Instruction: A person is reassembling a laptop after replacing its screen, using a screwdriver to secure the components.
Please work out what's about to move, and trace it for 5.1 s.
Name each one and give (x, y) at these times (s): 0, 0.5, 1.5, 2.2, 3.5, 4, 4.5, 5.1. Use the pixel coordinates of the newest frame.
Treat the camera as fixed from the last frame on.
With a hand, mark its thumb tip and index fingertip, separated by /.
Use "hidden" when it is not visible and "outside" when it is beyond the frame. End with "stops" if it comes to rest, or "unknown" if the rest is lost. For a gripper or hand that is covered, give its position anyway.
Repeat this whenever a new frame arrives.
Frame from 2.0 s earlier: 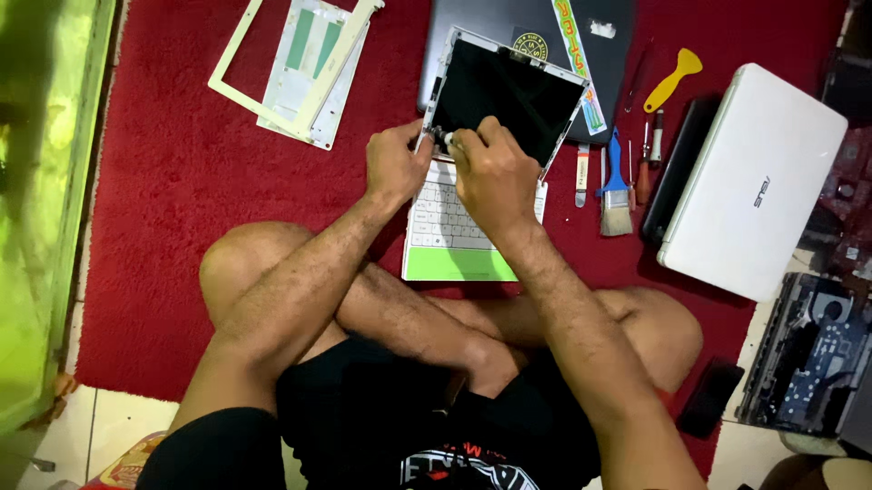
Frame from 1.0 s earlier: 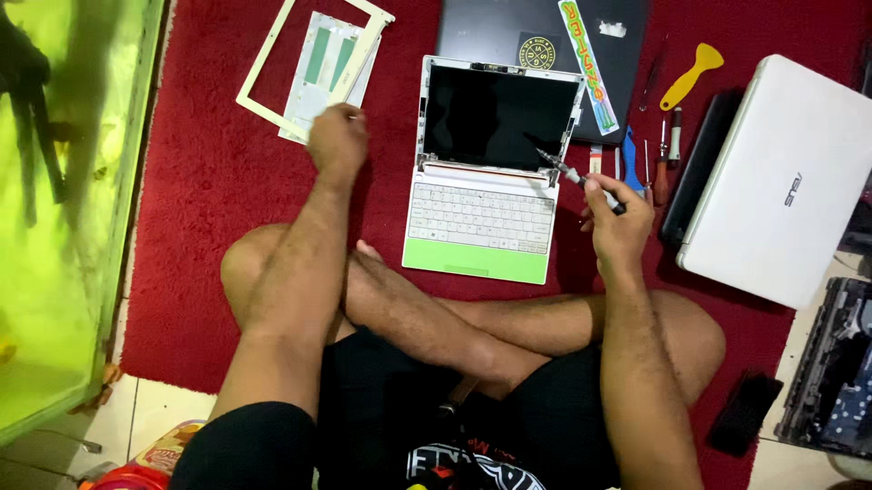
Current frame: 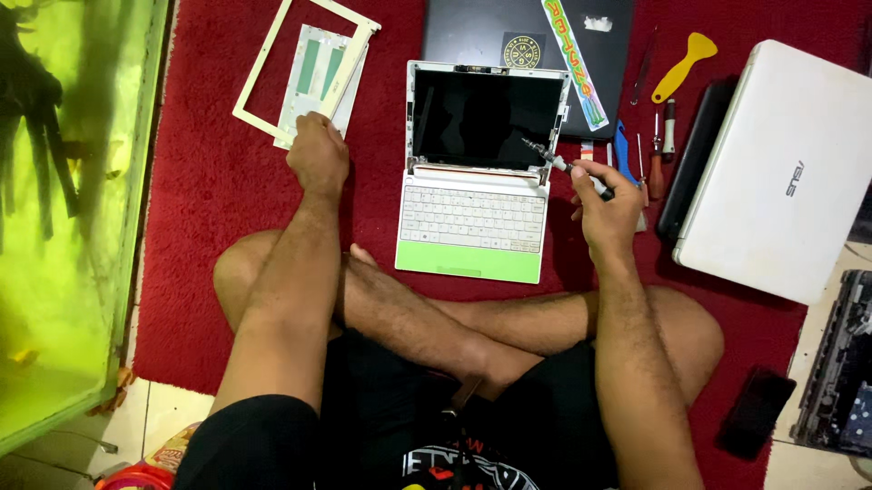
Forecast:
black and silver screwdriver: (568, 167) (510, 176) (513, 172) (579, 109) (541, 142) (526, 149) (582, 105) (572, 101)
left hand: (329, 129)/(329, 129) (460, 166)/(459, 163) (466, 167)/(467, 159) (475, 183)/(474, 142) (481, 137)/(490, 125) (482, 145)/(484, 139) (474, 187)/(476, 148) (475, 185)/(476, 148)
right hand: (576, 170)/(580, 163) (519, 184)/(522, 171) (524, 175)/(525, 166) (585, 112)/(590, 105) (555, 142)/(559, 132) (534, 156)/(537, 144) (588, 106)/(596, 106) (579, 103)/(583, 102)

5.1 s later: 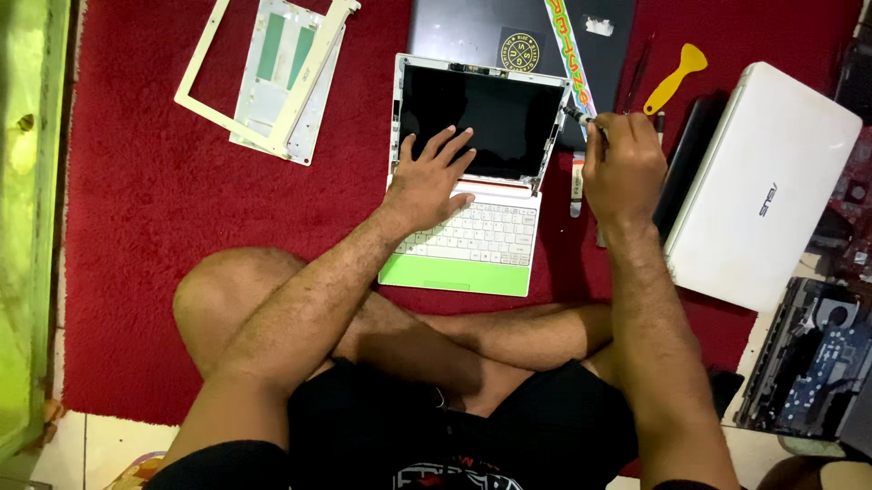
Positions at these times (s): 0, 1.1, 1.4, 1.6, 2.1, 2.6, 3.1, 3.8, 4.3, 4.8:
black and silver screwdriver: (586, 121) (583, 111) (580, 110) (583, 112) (583, 114) (587, 119) (583, 114) (585, 114) (589, 138) (622, 160)
left hand: (472, 199)/(472, 158) (454, 141)/(441, 91) (410, 119)/(393, 89) (410, 122)/(400, 92) (408, 124)/(398, 94) (409, 125)/(399, 94) (410, 125)/(400, 92) (361, 109)/(362, 104) (310, 129)/(304, 127) (333, 101)/(338, 105)
right hand: (593, 124)/(598, 124) (583, 115)/(594, 76) (578, 103)/(601, 80) (582, 98)/(603, 81) (573, 123)/(603, 66) (585, 136)/(632, 52) (582, 108)/(596, 84) (578, 113)/(596, 88) (590, 144)/(599, 130) (629, 165)/(638, 158)

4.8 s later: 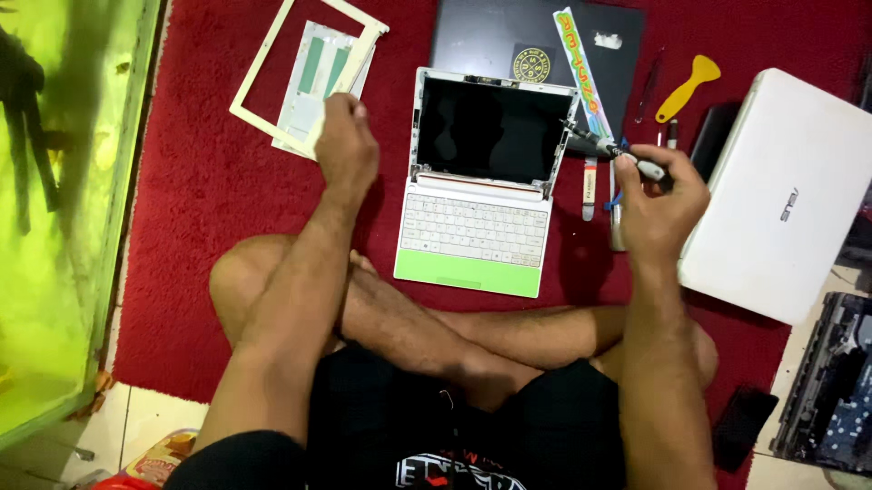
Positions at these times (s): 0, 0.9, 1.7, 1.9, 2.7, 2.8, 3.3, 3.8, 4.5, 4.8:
black and silver screwdriver: (617, 152) (500, 172) (483, 136) (446, 110) (416, 97) (418, 97) (412, 97) (406, 93) (402, 94) (392, 92)
left hand: (357, 106)/(361, 110) (446, 148)/(446, 144) (433, 131)/(435, 119) (409, 115)/(397, 97) (417, 104)/(420, 94) (417, 104)/(420, 93) (418, 105)/(422, 96) (419, 104)/(423, 95) (414, 104)/(417, 93) (421, 101)/(420, 91)
right hand: (625, 157)/(632, 150) (500, 175)/(514, 166) (480, 138)/(486, 125) (445, 114)/(451, 106) (416, 101)/(423, 96) (419, 100)/(424, 96) (422, 102)/(423, 101) (409, 92)/(416, 88) (407, 95)/(405, 80) (395, 82)/(400, 74)

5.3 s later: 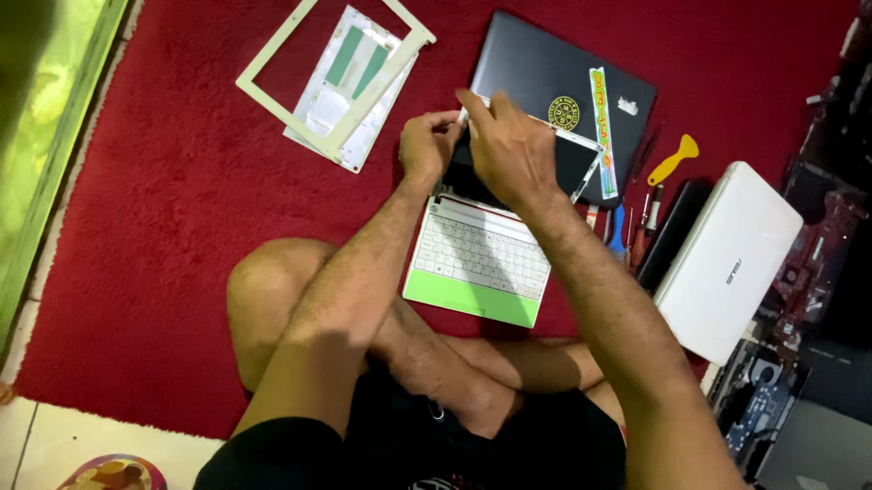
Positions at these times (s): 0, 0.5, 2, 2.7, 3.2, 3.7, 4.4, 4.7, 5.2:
white and green netbook: (492, 208) (497, 210) (497, 213) (521, 216) (521, 216) (521, 216) (501, 210) stops
black and silver screwdriver: (466, 121) hidden (476, 129) (583, 274) (589, 274) (587, 284) stops
white screen bezel frame: (335, 67) (335, 67) (335, 67) (361, 55) (373, 7) (563, 155) (540, 165) (532, 160) (541, 163)
left hand: (461, 125)/(459, 116) (463, 124)/(460, 117) (454, 130)/(458, 117) (374, 115)/(363, 96) (392, 87)/(381, 62) (512, 206)/(523, 179) (449, 178)/(444, 159) (439, 188)/(430, 167) (453, 197)/(456, 177)
right hand: (484, 117)/(463, 90) (473, 123)/(454, 88) (491, 135)/(485, 124) (574, 297)/(585, 276) (593, 272)/(603, 261) (587, 209)/(590, 193) (575, 208)/(584, 200) (563, 222)/(580, 205) (573, 230)/(576, 212)

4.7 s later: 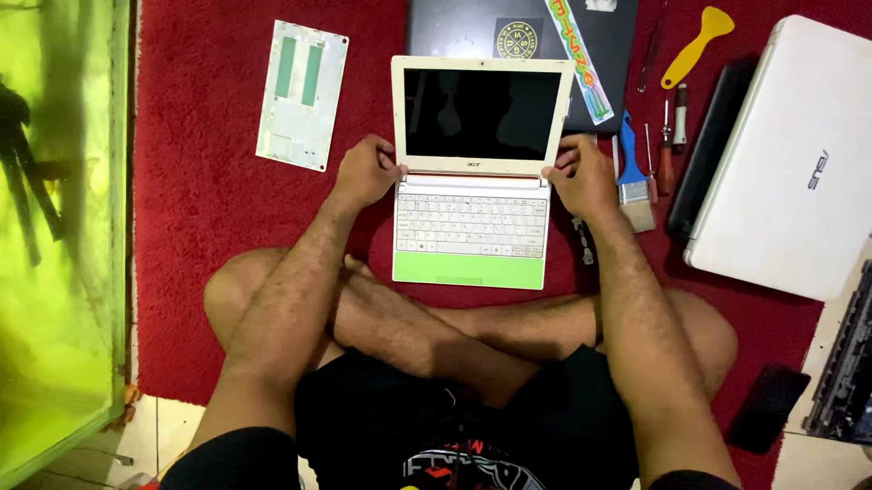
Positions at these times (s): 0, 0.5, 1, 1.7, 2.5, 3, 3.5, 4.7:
left hand: (402, 171)/(390, 153) (409, 177)/(410, 156) (398, 149)/(405, 152) (391, 62)/(399, 60) (390, 78)/(402, 67) (398, 104)/(407, 103) (404, 153)/(406, 149) (415, 154)/(407, 149)
right hand: (545, 172)/(562, 147) (552, 179)/(553, 156) (545, 165)/(552, 147) (534, 94)/(543, 77) (514, 64)/(518, 65) (554, 66)/(552, 69) (559, 123)/(564, 116) (549, 161)/(563, 150)

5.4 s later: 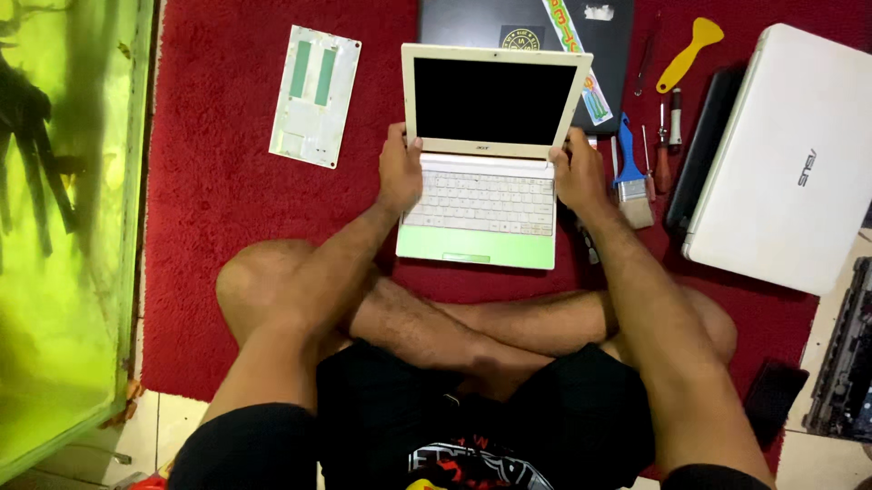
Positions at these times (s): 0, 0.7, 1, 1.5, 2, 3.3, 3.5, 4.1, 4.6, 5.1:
black and silver screwdriver: (587, 241) (587, 241) (590, 221) (592, 174) (541, 188) (545, 188) (544, 189) (547, 190) (552, 181) (619, 147)
left hand: (415, 139)/(415, 127) (313, 131)/(319, 136) (320, 148)/(323, 149) (390, 117)/(387, 121) (500, 189)/(498, 181) (500, 184)/(496, 173) (500, 185)/(495, 174) (501, 185)/(499, 178) (495, 168)/(496, 157) (414, 119)/(393, 95)
right hand: (551, 144)/(560, 144) (578, 210)/(592, 199) (588, 234)/(597, 208) (582, 202)/(594, 152) (554, 192)/(553, 182) (560, 192)/(557, 182) (557, 195)/(554, 183) (561, 193)/(560, 182) (566, 187)/(568, 175) (627, 171)/(635, 156)

